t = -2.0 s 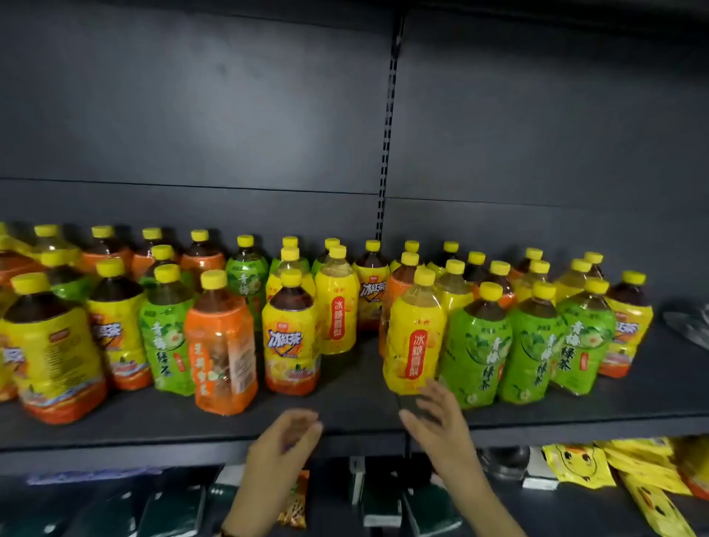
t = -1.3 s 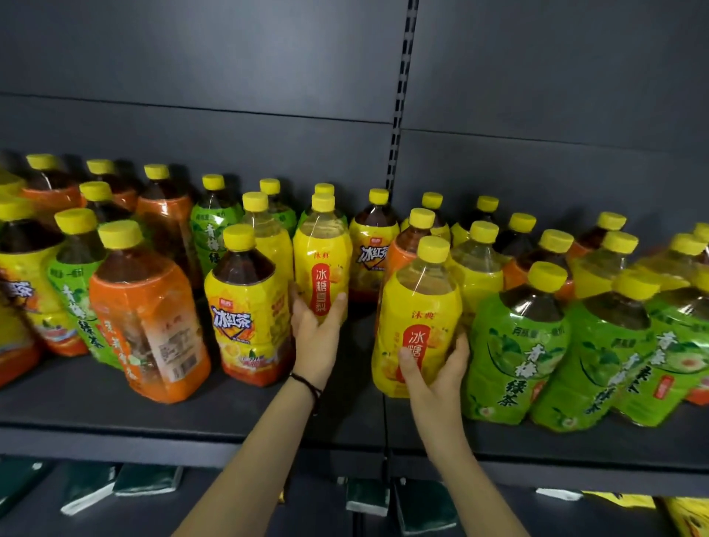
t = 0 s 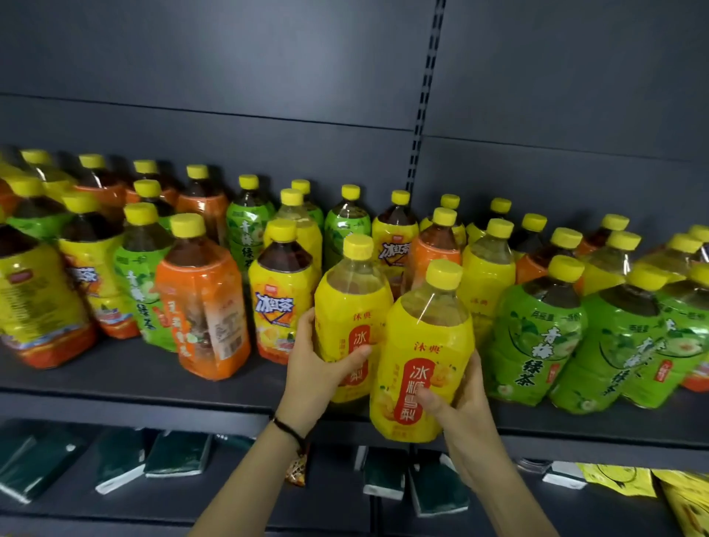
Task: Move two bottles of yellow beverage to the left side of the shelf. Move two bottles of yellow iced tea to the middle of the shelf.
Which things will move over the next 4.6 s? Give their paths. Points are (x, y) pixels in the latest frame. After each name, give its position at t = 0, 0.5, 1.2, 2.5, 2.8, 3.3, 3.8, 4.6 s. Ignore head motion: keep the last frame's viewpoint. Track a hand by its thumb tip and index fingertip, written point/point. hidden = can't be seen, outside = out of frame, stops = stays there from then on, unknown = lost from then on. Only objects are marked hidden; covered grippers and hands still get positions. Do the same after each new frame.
yellow pear drink bottle: (353, 321) outside outside outside outside outside outside outside
yellow pear drink bottle: (422, 354) (137, 398) outside outside (2, 230) (14, 232) stops
yellow-label iced tea bottle: (35, 297) (35, 297) (35, 297) (35, 297) (35, 297) (35, 297) (35, 297) (20, 289)
left hand: (372, 349)/(331, 306) outside outside outside outside outside outside outside
right hand: (414, 403)/(441, 329) (25, 502)/(194, 358) outside outside/(4, 231) outside/(4, 228) outside outside outside/(66, 275)

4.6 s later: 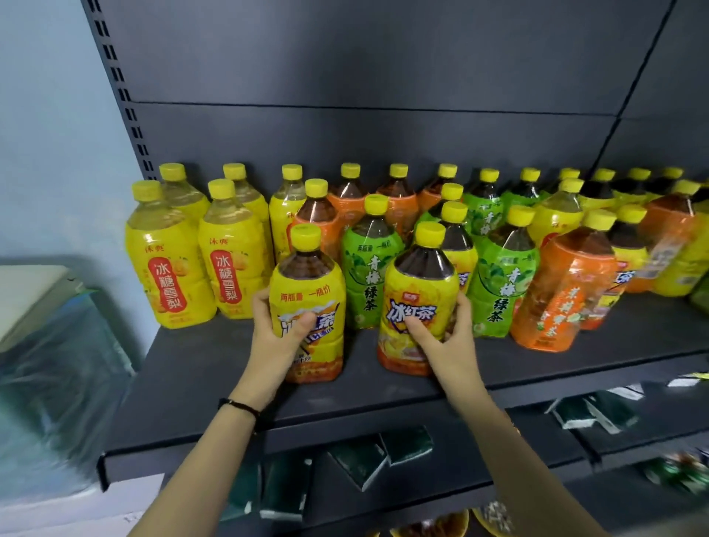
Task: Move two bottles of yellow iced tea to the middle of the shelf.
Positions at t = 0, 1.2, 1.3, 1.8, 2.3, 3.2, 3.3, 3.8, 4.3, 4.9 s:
yellow-label iced tea bottle: (308, 309) (608, 337) (658, 336) outside (703, 288) (686, 277) (689, 278) (705, 277) (649, 252) (649, 253)
yellow-label iced tea bottle: (419, 303) (663, 343) (705, 341) outside (641, 262) (601, 233) (606, 234) (611, 203) stops
left hand: (316, 319)/(285, 286) (655, 345)/(553, 308) (693, 340)/(606, 304) outside/(681, 282) outside/(643, 272) outside/(624, 270) outside/(626, 270) outside/(629, 263) (650, 254)/(614, 243) (644, 257)/(610, 247)
right hand: (400, 319)/(442, 284) (675, 356)/(677, 315) outside outside (652, 270)/(657, 240) (613, 233)/(619, 219) (622, 241)/(626, 222) outside/(692, 274) (674, 266)/(668, 256) (689, 237)/(703, 217)

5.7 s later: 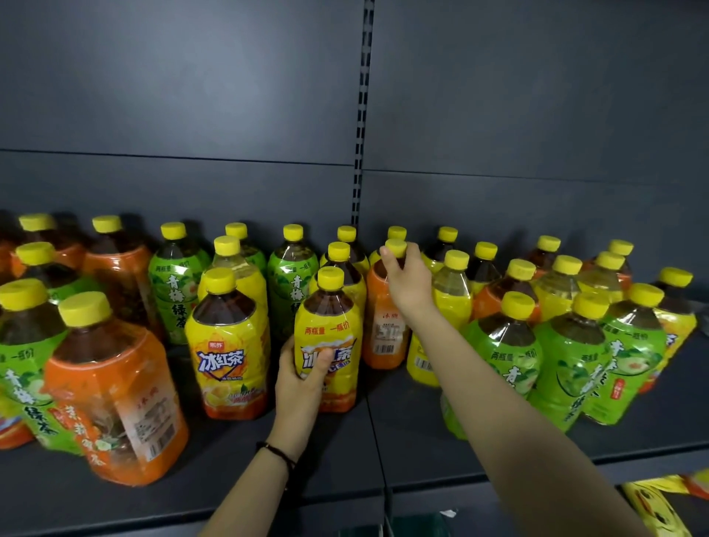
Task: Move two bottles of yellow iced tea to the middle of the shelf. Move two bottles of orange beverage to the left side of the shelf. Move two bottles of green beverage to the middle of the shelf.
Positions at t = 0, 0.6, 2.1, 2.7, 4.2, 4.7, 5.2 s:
orange drink bottle: (115, 396) (115, 396) (149, 428) outside outside outside outside
orange drink bottle: (388, 308) (407, 367) (342, 400) (113, 449) outside stops
green tea bottle: (28, 365) (28, 365) (28, 365) (28, 365) (28, 365) (37, 375) outside
left hand: (333, 350)/(311, 331) (335, 348)/(320, 331) (177, 446)/(113, 390) outside outside outside outside
right hand: (384, 248)/(391, 255) (412, 299)/(416, 263) (311, 439)/(370, 364) (43, 515)/(145, 395) outside outside/(110, 328) outside

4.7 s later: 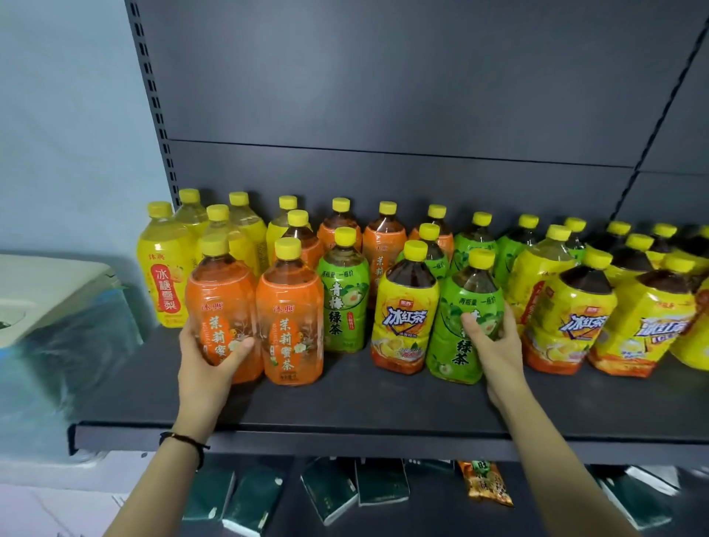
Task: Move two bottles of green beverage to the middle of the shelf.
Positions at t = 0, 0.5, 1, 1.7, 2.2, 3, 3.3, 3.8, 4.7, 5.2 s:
green tea bottle: (466, 320) (441, 354) (343, 361) (366, 352) (394, 346) (489, 343) (501, 316) (503, 313) stops
green tea bottle: (433, 255) (433, 255) (433, 255) (426, 286) (482, 286) (480, 260) stops
yellow-label iced tea bottle: (404, 310) (404, 310) (404, 310) (404, 310) (404, 310) (404, 310) (404, 310) (401, 309) (493, 344) (599, 358)
yellow-label iced tea bottle: (569, 314) (569, 314) (569, 314) (569, 314) (569, 314) (569, 314) (569, 314) (569, 314) (565, 314) (650, 356)
left hand: (253, 336)/(203, 309) (420, 390)/(378, 329) (382, 396)/(315, 330) (408, 385)/(339, 321) (433, 384)/(370, 320) (471, 345)/(444, 307) (409, 344)/(354, 306) (426, 347)/(373, 311) (510, 389)/(467, 343) (629, 405)/(552, 354)
right hand: (459, 316)/(494, 291) (444, 370)/(451, 317) (402, 327)/(425, 289) (422, 290)/(443, 267) (483, 286)/(506, 268) (500, 356)/(509, 322) (504, 326)/(531, 305) (510, 331)/(532, 311) (566, 322)/(593, 307) (664, 369)/(701, 338)

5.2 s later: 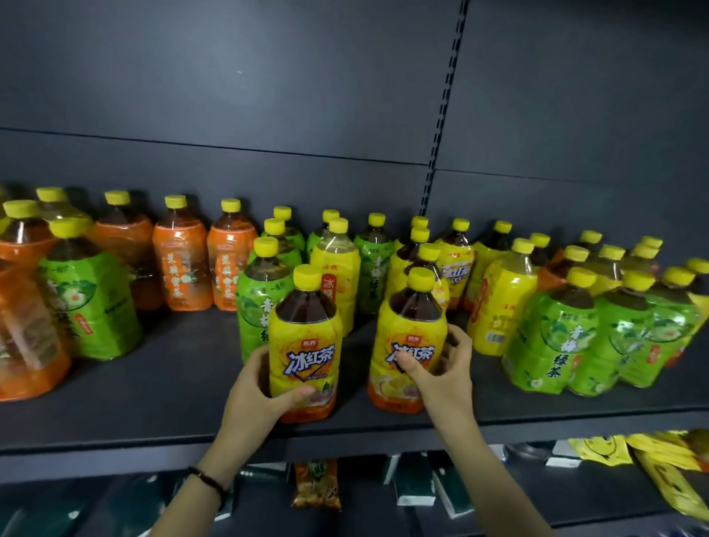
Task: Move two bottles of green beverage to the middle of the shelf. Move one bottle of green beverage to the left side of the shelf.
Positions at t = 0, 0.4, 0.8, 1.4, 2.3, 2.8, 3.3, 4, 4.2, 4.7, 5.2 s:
yellow-label iced tea bottle: (430, 275) (430, 275) (430, 275) (430, 275) (420, 306) (412, 312) stops
green tea bottle: (89, 293) (89, 293) (89, 293) (89, 293) (89, 293) (89, 293) (89, 293) (89, 293) (89, 293) (101, 299) (189, 344)
yellow-label iced tea bottle: (306, 347) (412, 351) (437, 348) (510, 340) (469, 305) stops
yellow-label iced tea bottle: (408, 343) (484, 326) (474, 311) (459, 252) stops
left hand: (317, 393)/(290, 346) (413, 392)/(376, 347) (439, 389)/(405, 351) (444, 363)/(399, 323) (421, 337)/(392, 311) (351, 347)/(348, 344) (274, 328)/(246, 295) outside outside outside outside
right hand: (397, 354)/(438, 322) (483, 329)/(509, 311) (482, 322)/(511, 300) (504, 347)/(514, 319) (469, 317)/(494, 304) (385, 346)/(390, 344) (273, 316)/(298, 287) (142, 359)/(156, 313) (80, 336)/(119, 280) (71, 310)/(124, 268) (170, 363)/(223, 311)

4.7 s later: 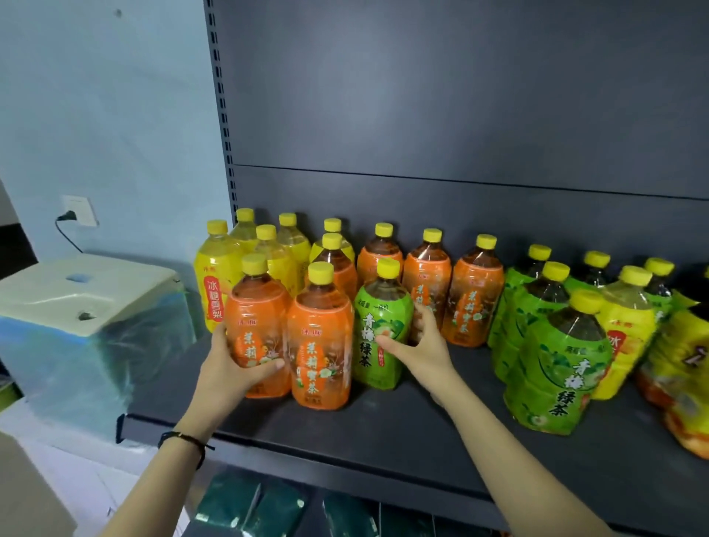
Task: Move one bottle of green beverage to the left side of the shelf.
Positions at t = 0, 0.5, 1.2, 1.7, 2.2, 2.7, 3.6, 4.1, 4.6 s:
orange drink bottle: (259, 329) (272, 334) (311, 335) (332, 336) (380, 333) (426, 306) stops
orange drink bottle: (320, 339) (320, 339) (320, 339) (320, 339) (448, 342) (485, 313) stops
green tea bottle: (382, 327) (496, 396) (648, 400) (648, 390) stops
orange drink bottle: (336, 268) (336, 268) (336, 268) (336, 268) (336, 268) (336, 268) (343, 303) (375, 298) (373, 299)
left hand: (285, 361)/(239, 315) (299, 367)/(251, 321) (344, 367)/(289, 325) (364, 366)/(309, 325) (397, 371)/(359, 324) (438, 337)/(401, 301) (361, 323)/(319, 288) (374, 315)/(354, 288) (376, 317)/(349, 292)
right hand: (376, 338)/(404, 300) (496, 417)/(537, 367) (657, 414)/(700, 379) (494, 412)/(505, 408) (430, 365)/(472, 329) (462, 326)/(512, 309) (464, 329)/(510, 314) (465, 330)/(511, 316) (469, 330)/(508, 321)

